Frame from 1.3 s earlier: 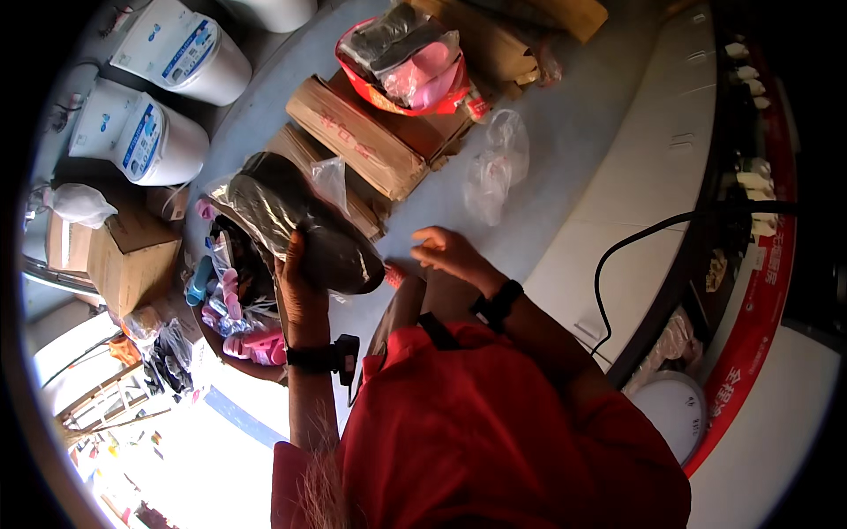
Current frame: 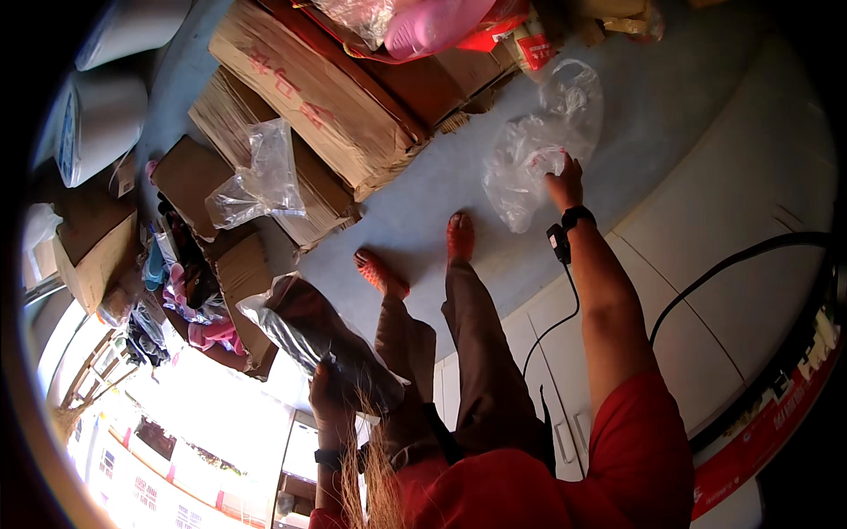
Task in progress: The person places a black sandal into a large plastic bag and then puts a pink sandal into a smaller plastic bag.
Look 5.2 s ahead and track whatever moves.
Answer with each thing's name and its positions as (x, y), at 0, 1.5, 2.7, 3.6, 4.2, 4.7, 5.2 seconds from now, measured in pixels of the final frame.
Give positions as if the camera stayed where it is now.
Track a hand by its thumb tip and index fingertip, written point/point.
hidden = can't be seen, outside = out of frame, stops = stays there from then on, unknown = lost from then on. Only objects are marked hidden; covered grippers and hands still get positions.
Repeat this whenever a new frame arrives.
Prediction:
black sandal in clear wrapping: (331, 344) (467, 340) (142, 333) (99, 380) hidden hidden outside
large translucent plastic bag with red print: (536, 156) (648, 491) hidden outside outside hidden hidden
left hand: (315, 369)/(331, 357) (436, 343)/(485, 314) (132, 360)/(131, 306) (94, 396)/(86, 366) unknown
right hand: (549, 175)/(567, 152) outside unknown

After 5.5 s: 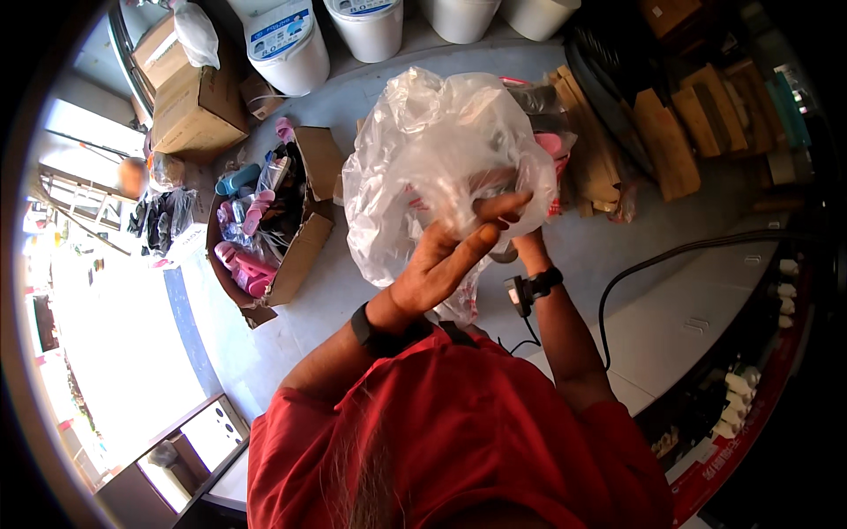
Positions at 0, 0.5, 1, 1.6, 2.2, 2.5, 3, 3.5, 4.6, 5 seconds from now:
black sandal in clear wrapping: (492, 179) (619, 126) (632, 113) (655, 131) (644, 139) (588, 161) (597, 154) (579, 166) (584, 109) (635, 116)
large translucent plastic bag with red print: (434, 172) (572, 157) (614, 189) (638, 202) (646, 211) (630, 222) (623, 235) (620, 232) (589, 203) (603, 204)
left hand: (488, 232)/(515, 206) (427, 263)/(447, 259) (554, 239)/(537, 233) (539, 256)/(536, 226) (577, 130)/(573, 83) (596, 113)/(572, 60) (604, 224)/(579, 109) (601, 205)/(643, 165) (575, 216)/(546, 121) (548, 224)/(524, 155)
right hand: (494, 204)/(516, 174) (612, 169)/(627, 154) (627, 181)/(633, 168) (675, 188)/(672, 172) (660, 209)/(652, 187) (649, 223)/(643, 200) (619, 215)/(614, 193) (613, 211)/(607, 189) (585, 180)/(571, 174) (610, 196)/(633, 169)

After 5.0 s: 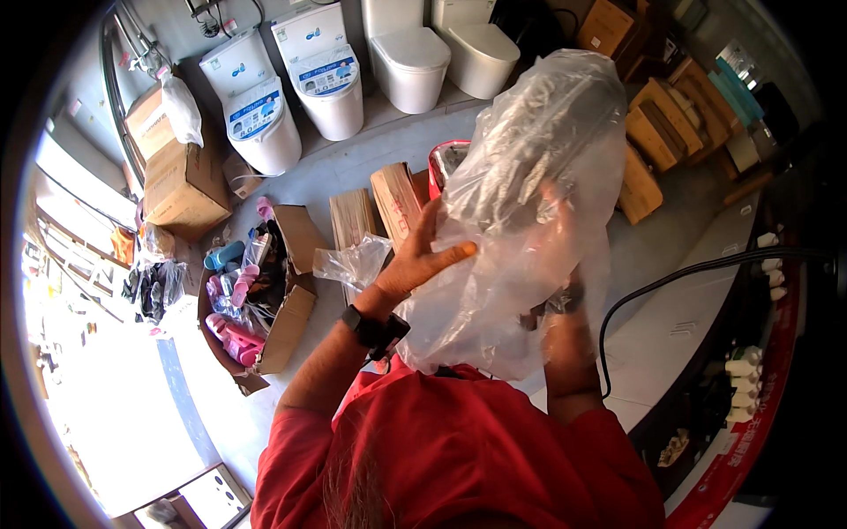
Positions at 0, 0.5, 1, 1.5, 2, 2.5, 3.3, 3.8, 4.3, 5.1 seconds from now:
black sandal in clear wrapping: (532, 145) (598, 169) (604, 188) (563, 188) (524, 188) (552, 194) (476, 189) (469, 221) (476, 257) (488, 226)
large translucent plastic bag with red print: (519, 225) (531, 235) (544, 245) (547, 241) (536, 230) (552, 238) (555, 216) (536, 240) (522, 270) (489, 264)
left hand: (472, 250)/(450, 200) (516, 286)/(513, 280) (514, 307)/(521, 296) (521, 185)/(516, 162) (467, 169)/(468, 163) (454, 204)/(454, 185) (439, 229)/(429, 157) (447, 267)/(438, 184) (452, 302)/(447, 218) (415, 224)/(417, 219)
right hand: (525, 217)/(540, 189) (568, 208)/(571, 185) (580, 210)/(583, 188) (561, 218)/(563, 193) (545, 225)/(548, 199) (545, 239)/(550, 208) (541, 234)/(549, 195) (521, 260)/(510, 221) (512, 269)/(502, 231) (506, 266)/(502, 240)

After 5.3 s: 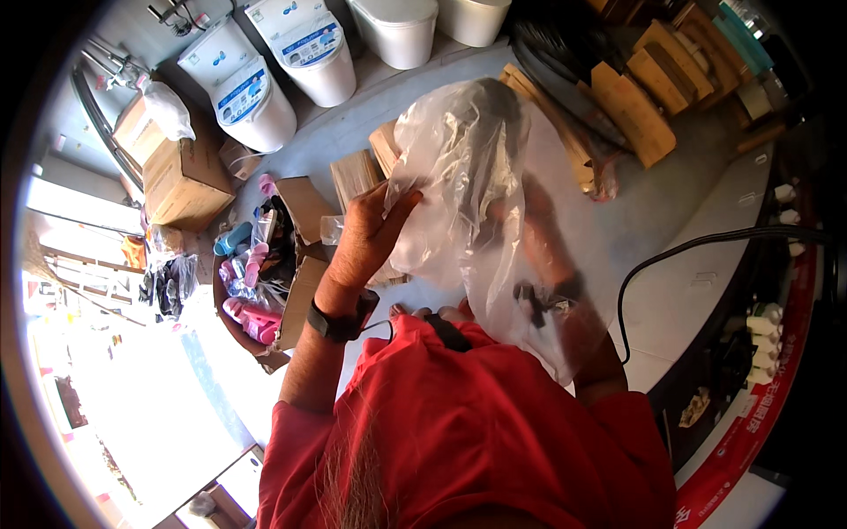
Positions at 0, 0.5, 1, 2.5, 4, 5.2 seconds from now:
black sandal in clear wrapping: hidden hidden hidden (437, 166) (306, 210) (265, 242)
large translucent plastic bag with red print: (492, 218) (513, 209) (534, 201) (508, 210) (406, 230) (371, 219)
left hand: (417, 203)/(419, 191) (443, 240)/(421, 172) (455, 240)/(450, 201) (435, 203)/(427, 172) (272, 240)/(291, 224) (246, 264)/(252, 252)

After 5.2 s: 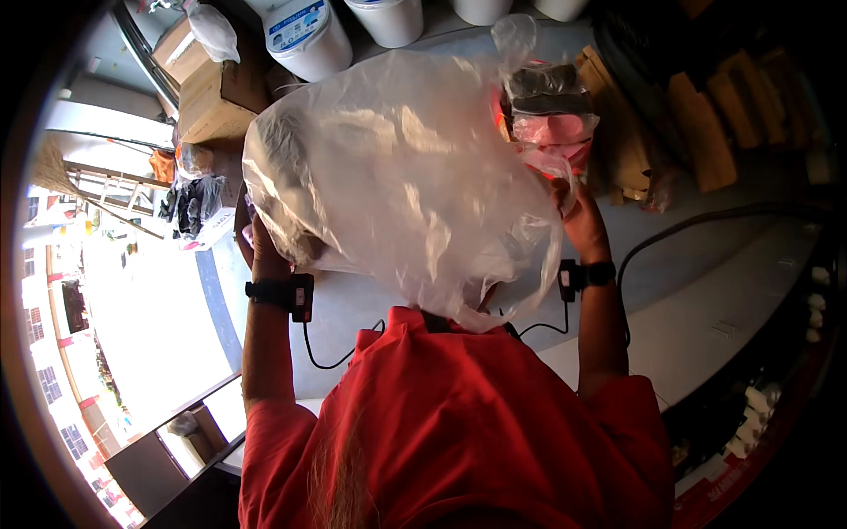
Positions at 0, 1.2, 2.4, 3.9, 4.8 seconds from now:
black sandal in clear wrapping: (288, 185) (393, 199) (501, 255) (510, 218) hidden
large translucent plastic bag with red print: (410, 185) (517, 170) (560, 275) (538, 233) (531, 258)
left hand: (263, 207)/(274, 193) (408, 201)/(406, 194) (497, 268)/(485, 251) (490, 217)/(492, 203) (385, 299)/(381, 294)
right hand: (582, 186)/(554, 183) (792, 243)/(763, 162) (602, 296)/(625, 288) (593, 249)/(586, 248) (594, 267)/(610, 264)

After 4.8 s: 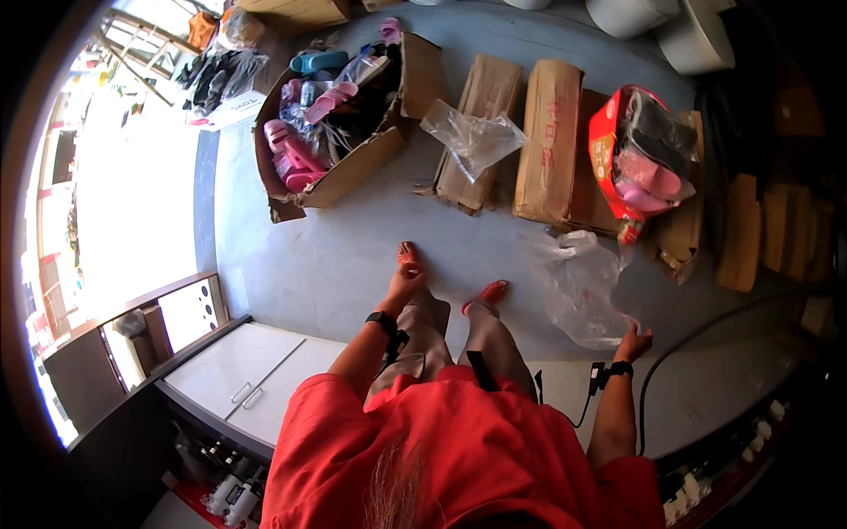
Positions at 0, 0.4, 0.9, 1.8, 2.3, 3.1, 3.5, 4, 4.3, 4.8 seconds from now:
large translucent plastic bag with red print: (582, 288) (555, 277) (535, 247) (515, 187) (515, 187) (515, 187) (515, 187) (515, 187) hidden hidden
small clear plastic bag: (472, 138) (472, 138) (472, 138) (472, 138) (472, 138) (464, 121) (431, 98) (369, 102) (358, 95) (366, 77)
left hand: (424, 273)/(417, 263) (345, 256)/(347, 252) (307, 256)/(313, 256) (327, 196)/(331, 197) (348, 207)/(352, 208) (381, 184)/(381, 181) (393, 126)/(370, 115) (334, 109)/(343, 103) (307, 116)/(317, 101) (302, 133)/(312, 132)
right hand: (636, 325)/(648, 328) (587, 282)/(605, 276) (549, 228)/(559, 221) (460, 190)/(468, 187) (465, 163)/(474, 160) (485, 145)/(486, 141) (476, 122)/(475, 114) (451, 89)/(468, 91) (431, 55)/(440, 67) outside/(454, 5)

